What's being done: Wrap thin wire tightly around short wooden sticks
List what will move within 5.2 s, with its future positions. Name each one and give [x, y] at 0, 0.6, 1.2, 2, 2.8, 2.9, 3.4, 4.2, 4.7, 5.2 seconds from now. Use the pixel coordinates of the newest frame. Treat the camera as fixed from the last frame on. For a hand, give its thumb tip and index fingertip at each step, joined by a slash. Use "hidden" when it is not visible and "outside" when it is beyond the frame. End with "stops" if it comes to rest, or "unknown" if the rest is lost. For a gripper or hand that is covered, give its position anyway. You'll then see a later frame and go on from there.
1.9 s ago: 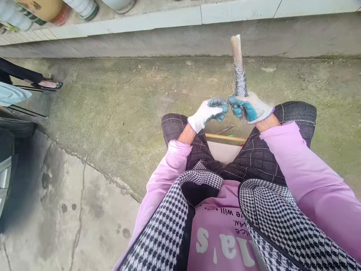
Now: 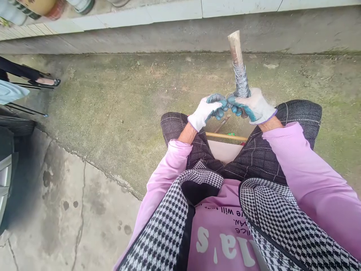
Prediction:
thick wooden stick wound with wire: [240, 75] [251, 68] [252, 69] [254, 67] [264, 61] [264, 62] [247, 71] [230, 92] [230, 95] [229, 96]
left hand: [228, 102]/[225, 102] [229, 100]/[224, 99] [228, 94]/[225, 93] [224, 111]/[230, 97] [218, 115]/[220, 114] [218, 113]/[217, 111] [211, 95]/[209, 95] [209, 111]/[213, 106] [213, 102]/[208, 105] [203, 104]/[206, 91]
right hand: [219, 99]/[233, 97] [226, 93]/[235, 93] [227, 91]/[237, 91] [228, 90]/[239, 91] [235, 91]/[247, 91] [236, 89]/[248, 91] [226, 103]/[234, 99] [220, 123]/[231, 117] stops

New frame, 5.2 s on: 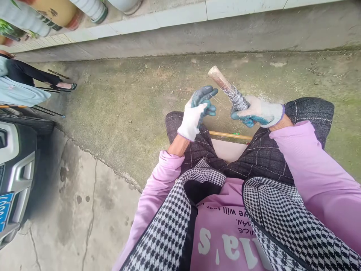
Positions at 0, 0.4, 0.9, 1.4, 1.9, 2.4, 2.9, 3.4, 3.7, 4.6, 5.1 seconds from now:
thick wooden stick wound with wire: [233, 94] [232, 96] [239, 77] [272, 65] [269, 69] [239, 92] [225, 124] [271, 58] [248, 78] [228, 120] [233, 99]
left hand: [207, 103]/[210, 90] [206, 107]/[209, 91] [199, 107]/[206, 100] [208, 112]/[210, 111] [207, 119]/[209, 121] [214, 130]/[215, 128] [200, 94]/[202, 89] [216, 118]/[220, 116] [222, 127]/[228, 126] [220, 115]/[222, 114] [222, 118]/[220, 118]
right hand: [225, 121]/[235, 115] [224, 123]/[237, 116] [227, 103]/[232, 97] [245, 84]/[255, 82] [252, 88]/[256, 80] [244, 102]/[241, 94] [234, 128]/[228, 127] [250, 100]/[250, 84] [238, 98]/[242, 87] [239, 122]/[235, 121] [234, 118]/[231, 112]

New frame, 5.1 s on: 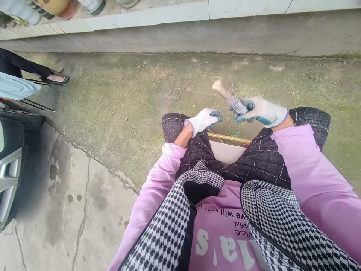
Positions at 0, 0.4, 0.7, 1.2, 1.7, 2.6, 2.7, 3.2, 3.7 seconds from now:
thick wooden stick wound with wire: [234, 102] [228, 115] [231, 122] [235, 91] [234, 118] [234, 112] [237, 113] [226, 100] [219, 102]
left hand: [221, 120]/[220, 120] [223, 125]/[223, 126] [218, 118]/[217, 118] [225, 123]/[223, 124] [219, 118]/[218, 120] [219, 115]/[220, 116] [219, 115]/[220, 115] [222, 116]/[225, 115] [222, 100]/[222, 106]
right hand: [234, 121]/[231, 114] [233, 118]/[231, 117] [244, 123]/[240, 123] [234, 109]/[234, 104] [247, 121]/[243, 121] [245, 117]/[240, 116] [248, 118]/[243, 118] [229, 119]/[229, 113] [223, 113]/[222, 105]

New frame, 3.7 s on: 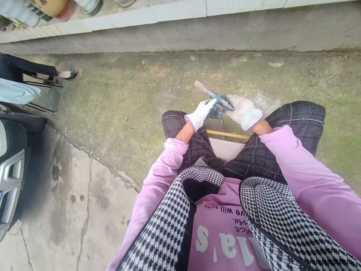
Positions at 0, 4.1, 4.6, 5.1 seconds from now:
thick wooden stick wound with wire: [218, 99] hidden hidden outside
thin wooden stick wound with wire: [222, 126] [180, 99] [195, 95] [225, 75]
left hand: [221, 97]/[221, 103] [183, 84]/[180, 92] [194, 71]/[196, 80] [223, 87]/[225, 88]

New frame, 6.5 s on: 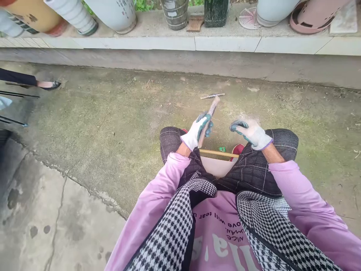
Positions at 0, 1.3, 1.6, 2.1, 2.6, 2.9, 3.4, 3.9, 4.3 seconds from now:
thick wooden stick wound with wire: [208, 120] [207, 118] [214, 137] [209, 119] [206, 142] [208, 119] [211, 146] [212, 119] [214, 140]
left hand: [215, 115]/[211, 117] [212, 120]/[209, 123] [217, 144]/[213, 144] [209, 128]/[210, 126] [204, 144]/[207, 142] [208, 127]/[207, 127] [205, 150]/[207, 147] [214, 132]/[212, 130] [208, 145]/[209, 146]
right hand: [232, 128]/[232, 131] [215, 132]/[217, 133] [220, 129]/[219, 131] [215, 132]/[218, 132] [219, 135]/[222, 137] [215, 129]/[215, 131] [220, 132]/[222, 135] [216, 131]/[214, 132] [220, 129]/[219, 130]

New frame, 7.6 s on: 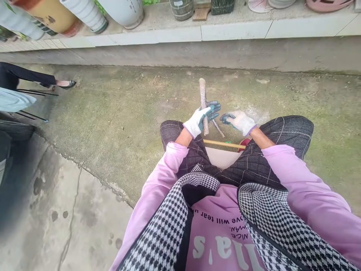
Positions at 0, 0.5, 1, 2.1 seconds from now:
thick wooden stick wound with wire: [204, 105] [210, 102] [233, 93] [230, 114]
left hand: [216, 105]/[216, 104] [222, 102]/[218, 104] [224, 112]/[222, 114] [216, 121]/[218, 121]
right hand: [223, 120]/[221, 122] [204, 123]/[214, 123] [226, 103]/[228, 106] [236, 120]/[234, 116]

